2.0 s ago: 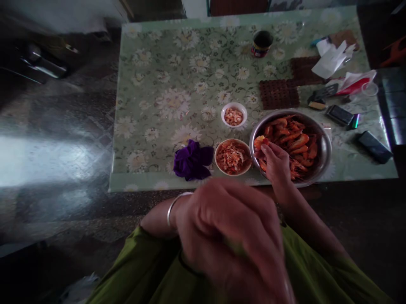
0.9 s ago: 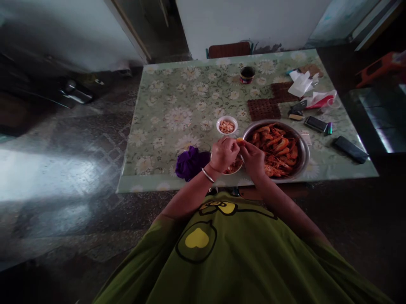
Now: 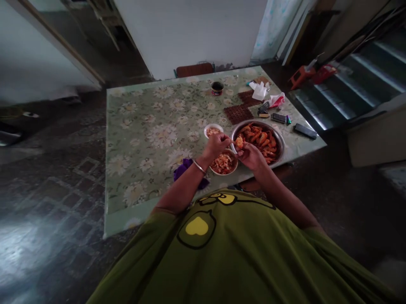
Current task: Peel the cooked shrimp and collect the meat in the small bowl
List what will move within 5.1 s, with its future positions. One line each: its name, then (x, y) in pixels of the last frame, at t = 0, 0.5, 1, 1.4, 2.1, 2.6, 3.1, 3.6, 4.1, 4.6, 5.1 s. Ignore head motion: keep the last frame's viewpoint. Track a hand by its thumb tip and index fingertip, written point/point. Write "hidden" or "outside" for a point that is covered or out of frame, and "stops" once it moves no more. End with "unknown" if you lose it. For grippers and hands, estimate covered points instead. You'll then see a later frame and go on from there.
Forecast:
left hand: (229, 141)/(230, 143) (226, 146)/(228, 146) (228, 146)/(231, 149) (229, 144)/(230, 147) (231, 143)/(231, 146) (230, 142)/(228, 146) (230, 150)/(229, 150) (233, 149)/(232, 150) (230, 147)/(231, 149) (230, 147)/(231, 149) (229, 147)/(226, 150)
right hand: (240, 143)/(242, 145) (239, 145)/(241, 147) (235, 148)/(236, 143) (231, 151)/(241, 144) (238, 144)/(239, 146) (241, 143)/(242, 145) (237, 147)/(236, 146) (232, 147)/(231, 147) (229, 155)/(231, 147) (236, 147)/(236, 148) (236, 149)/(233, 146)

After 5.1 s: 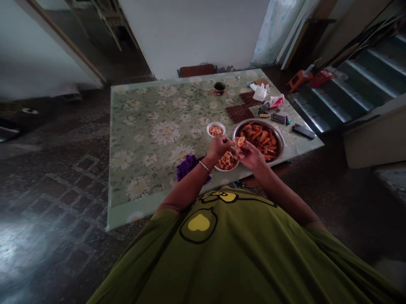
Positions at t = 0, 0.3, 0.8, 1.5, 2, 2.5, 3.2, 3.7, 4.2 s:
left hand: (232, 143)/(229, 146) (229, 142)/(228, 143) (235, 144)/(237, 144) (233, 142)/(234, 145) (231, 141)/(227, 143) (232, 144)/(232, 146) (232, 143)/(231, 149) (231, 142)/(232, 144) unknown

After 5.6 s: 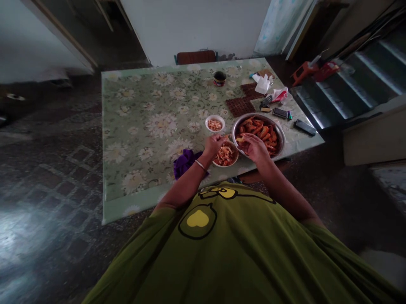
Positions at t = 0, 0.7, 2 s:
cooked orange shrimp: (240, 139) (225, 127) hidden
left hand: (226, 139)/(224, 143) (222, 148)/(223, 152) (218, 146)/(218, 149)
right hand: (243, 135)/(243, 136) (225, 122)/(229, 122) (262, 143)/(261, 142)

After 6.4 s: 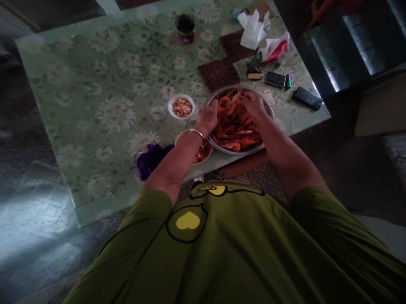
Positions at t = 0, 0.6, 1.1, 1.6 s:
left hand: (218, 114)/(217, 105) (226, 131)/(227, 131) (233, 129)/(231, 126) (192, 143)/(189, 144)
right hand: (239, 100)/(238, 98) (240, 129)/(240, 129) (252, 119)/(251, 122) (241, 111)/(245, 114)

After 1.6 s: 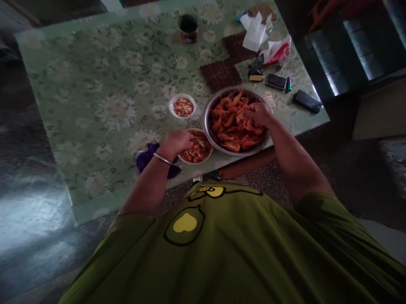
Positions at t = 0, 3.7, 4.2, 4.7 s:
right hand: (243, 112)/(246, 116) (255, 108)/(260, 105) (250, 140)/(252, 137) (240, 137)/(239, 139)

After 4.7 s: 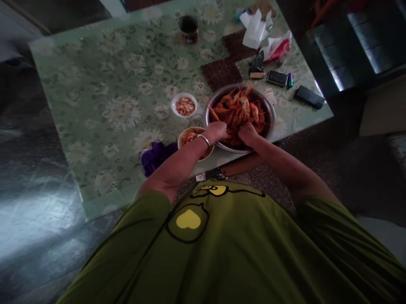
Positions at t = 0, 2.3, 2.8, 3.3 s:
left hand: (226, 134)/(224, 132) (199, 124)/(202, 128) (197, 125)/(199, 129) (196, 123)/(196, 129)
right hand: (241, 135)/(241, 136) (195, 132)/(203, 118) (203, 126)/(205, 131) (193, 126)/(202, 131)

